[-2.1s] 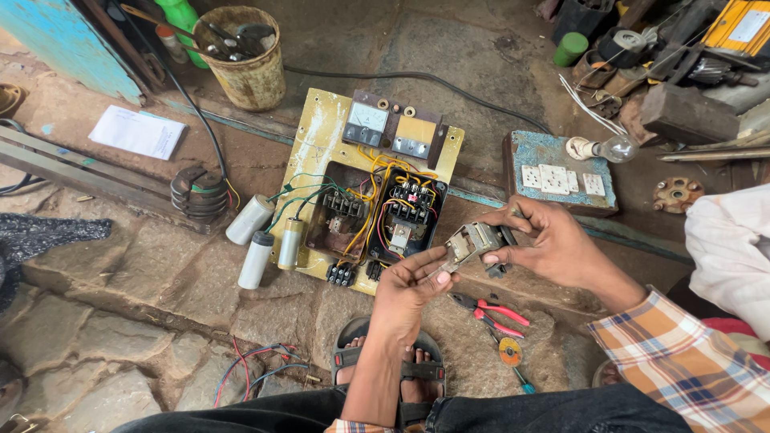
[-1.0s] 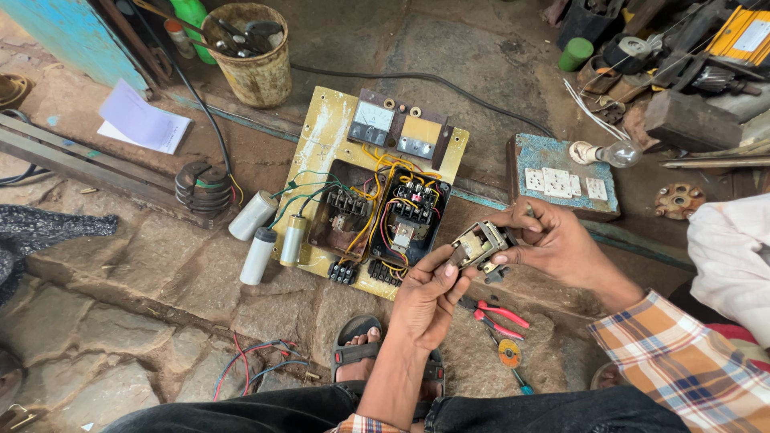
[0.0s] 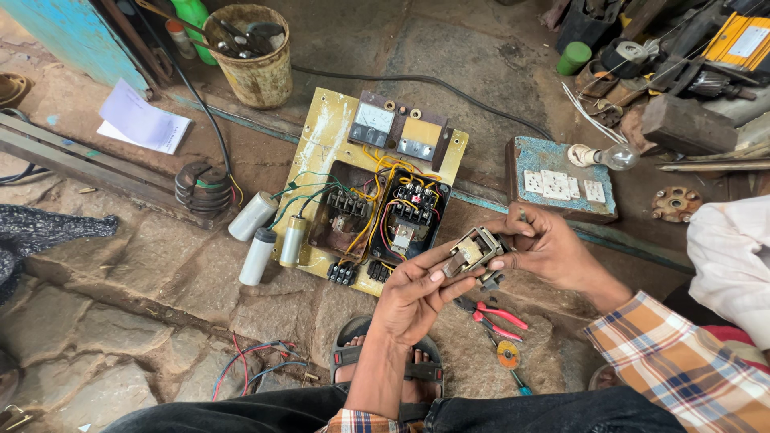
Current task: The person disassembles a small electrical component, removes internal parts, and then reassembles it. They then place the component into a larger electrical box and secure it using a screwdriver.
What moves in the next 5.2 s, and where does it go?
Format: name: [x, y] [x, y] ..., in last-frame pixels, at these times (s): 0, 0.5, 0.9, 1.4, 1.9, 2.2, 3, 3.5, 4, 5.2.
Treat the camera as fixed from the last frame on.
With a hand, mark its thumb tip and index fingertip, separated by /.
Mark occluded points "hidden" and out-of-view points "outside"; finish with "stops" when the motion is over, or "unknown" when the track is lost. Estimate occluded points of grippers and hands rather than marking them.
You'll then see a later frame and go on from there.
grey metal contactor assembly: [475, 253] [472, 256] [473, 259] [472, 257] [471, 261] [470, 270] [469, 265] [467, 263] [416, 229] [424, 234]
thin metal pin: [525, 216] [520, 220] [519, 221] [518, 220] [507, 232] [502, 235] [489, 241] [489, 235] [435, 262] [431, 266]
left hand: [442, 269]/[459, 245] [436, 271]/[452, 231] [437, 272]/[454, 240] [439, 275]/[452, 232] [449, 259]/[450, 241] [453, 261]/[454, 248] [446, 264]/[447, 250] [442, 262]/[446, 248] [392, 238]/[395, 224] [405, 247]/[407, 230]
right hand: [496, 259]/[527, 236] [493, 267]/[520, 241] [494, 269]/[522, 243] [495, 267]/[522, 240] [485, 274]/[491, 249] [474, 282]/[470, 251] [477, 277]/[474, 247] [474, 277]/[485, 246] [447, 273]/[441, 259] [445, 275]/[437, 270]

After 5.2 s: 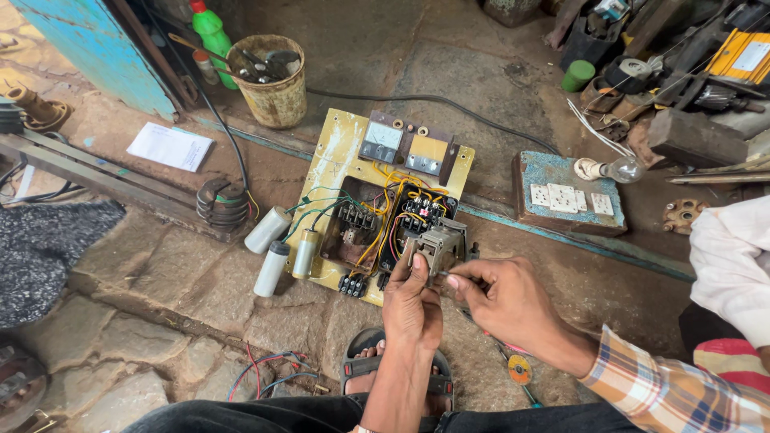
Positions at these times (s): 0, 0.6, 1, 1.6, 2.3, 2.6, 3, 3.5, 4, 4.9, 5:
grey metal contactor assembly: [437, 245] [441, 246] [441, 246] [441, 247] [442, 239] [444, 238] [450, 245] [484, 275] [483, 288] [485, 295] [484, 296]
thin metal pin: [443, 275] [448, 274] [448, 277] [448, 278] [450, 279] [455, 282] [460, 286] [480, 310] [478, 318] [486, 332] [486, 333]
left hand: [418, 258]/[420, 241] [422, 258]/[421, 241] [426, 259]/[424, 243] [427, 259]/[421, 242] [438, 260]/[420, 239] [437, 258]/[423, 238] [433, 259]/[422, 239] [466, 271]/[450, 247] [464, 280]/[451, 257] [472, 289]/[457, 261] [473, 291]/[460, 259]
right hand: [457, 284]/[449, 280] [457, 278]/[454, 279] [459, 282]/[455, 285] [456, 282]/[458, 282] [457, 280]/[458, 297] [459, 279]/[459, 292] [473, 315]/[466, 275] [488, 340]/[461, 252] [484, 347]/[457, 266] [493, 361]/[468, 274] [499, 365]/[469, 277]

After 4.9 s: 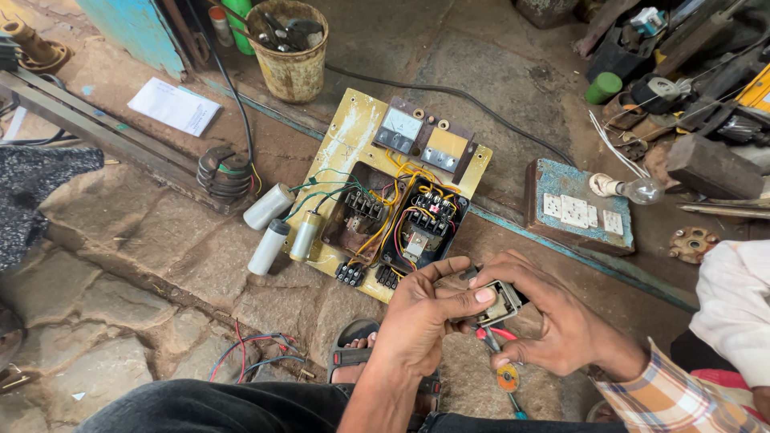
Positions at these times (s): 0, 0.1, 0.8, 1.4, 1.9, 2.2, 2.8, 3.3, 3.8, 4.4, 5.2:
grey metal contactor assembly: [494, 302] [495, 303] [517, 299] [544, 323] [546, 298] [542, 300] [533, 304] [527, 298] [469, 268] [471, 262] [473, 258]
thin metal pin: [492, 340] [493, 341] [516, 340] [541, 370] [544, 344] [536, 342] [528, 344] [533, 341] [490, 276] hidden hidden
left hand: [485, 294]/[467, 263] [486, 297]/[471, 261] [485, 297]/[473, 257] [480, 322]/[501, 275] [484, 304]/[495, 262] [488, 302]/[489, 255] [496, 307]/[488, 266] [497, 308]/[490, 265] [466, 266]/[457, 239] [474, 273]/[458, 233] [491, 276]/[462, 234]
right hand: [496, 370]/[480, 278] [503, 376]/[480, 281] [519, 375]/[504, 279] [547, 408]/[526, 292] [556, 387]/[527, 272] [542, 381]/[529, 273] [530, 378]/[515, 273] [547, 388]/[509, 258] [499, 288]/[495, 251] [488, 279]/[493, 303] [506, 265]/[512, 294]

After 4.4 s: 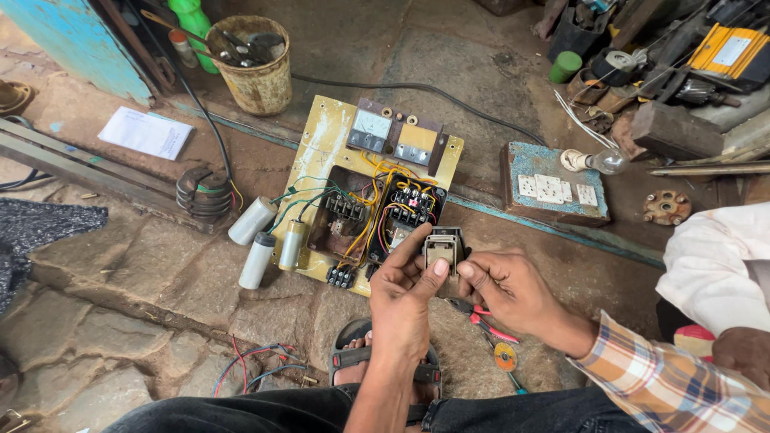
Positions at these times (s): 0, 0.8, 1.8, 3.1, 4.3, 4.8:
thin metal pin: hidden hidden hidden hidden [486, 243] [553, 183]
left hand: [446, 265]/[428, 227] [463, 267]/[432, 228] [444, 259]/[418, 232] [440, 262]/[423, 238] [443, 263]/[454, 256] [436, 265]/[442, 258]
right hand: [461, 269]/[470, 291] [479, 253]/[488, 281] [462, 272]/[458, 253] [453, 283]/[458, 227] [489, 257]/[486, 203] [547, 195]/[552, 172]

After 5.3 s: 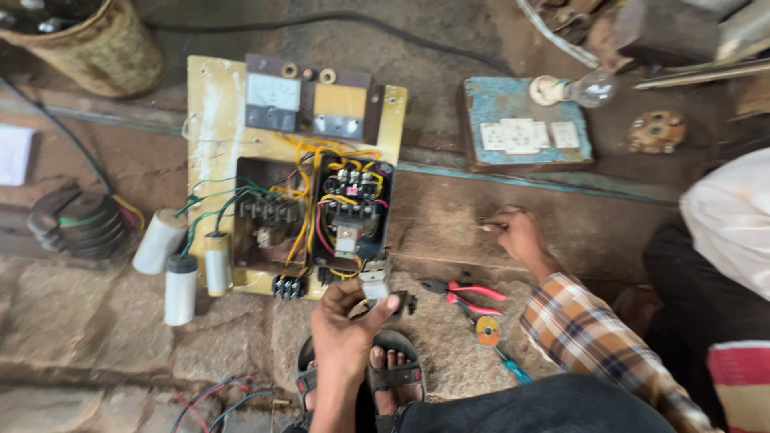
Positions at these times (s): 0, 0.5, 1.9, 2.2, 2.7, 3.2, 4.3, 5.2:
grey metal contactor assembly: [379, 286] [384, 275] [368, 379] [370, 395] [374, 403] outside outside [340, 316]
left hand: [392, 301]/[375, 285] [388, 286]/[357, 243] outside/[329, 335] outside/[347, 340] outside/[337, 388] outside/[345, 409] outside [370, 324]/[336, 281]
right hand: [489, 230]/[488, 223] [479, 214]/[469, 192] [421, 364]/[409, 350] [428, 408]/[429, 390] [424, 380]/[424, 367] outside/[427, 417] outside [485, 219]/[488, 213]

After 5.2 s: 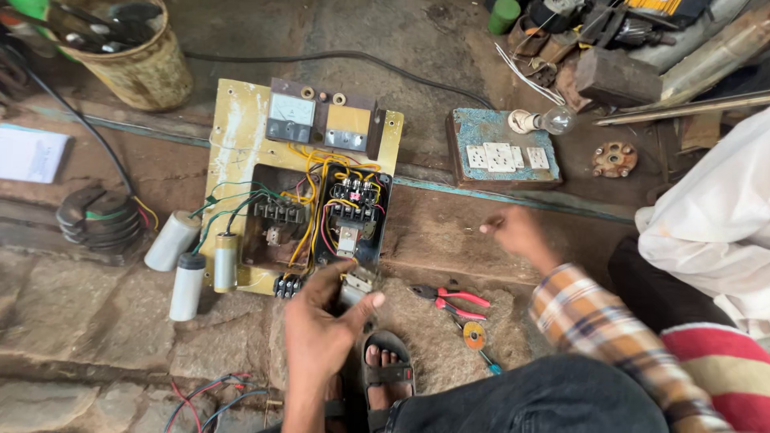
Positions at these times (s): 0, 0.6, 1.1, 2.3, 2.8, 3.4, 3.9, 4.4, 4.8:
grey metal contactor assembly: [356, 289] [399, 272] [418, 305] [347, 266] [351, 273] [357, 303] [356, 325] [362, 342] outside
thin metal pin: [484, 225] hidden hidden [400, 305] [410, 307] [421, 321] [418, 341] [421, 335] hidden
left hand: [382, 295]/[353, 260] [406, 297]/[378, 247] [414, 338]/[407, 292] [368, 297]/[371, 277] [370, 316]/[371, 278] [379, 352]/[376, 299] [372, 378]/[368, 340] [363, 376]/[376, 342] outside/[365, 419]
right hand: [479, 229]/[482, 223] [450, 223]/[443, 211] [440, 295]/[430, 287] [414, 310]/[407, 291] [430, 308]/[414, 287] [435, 314]/[440, 287] [430, 328]/[466, 283] [447, 330]/[456, 306] [441, 404]/[436, 377]

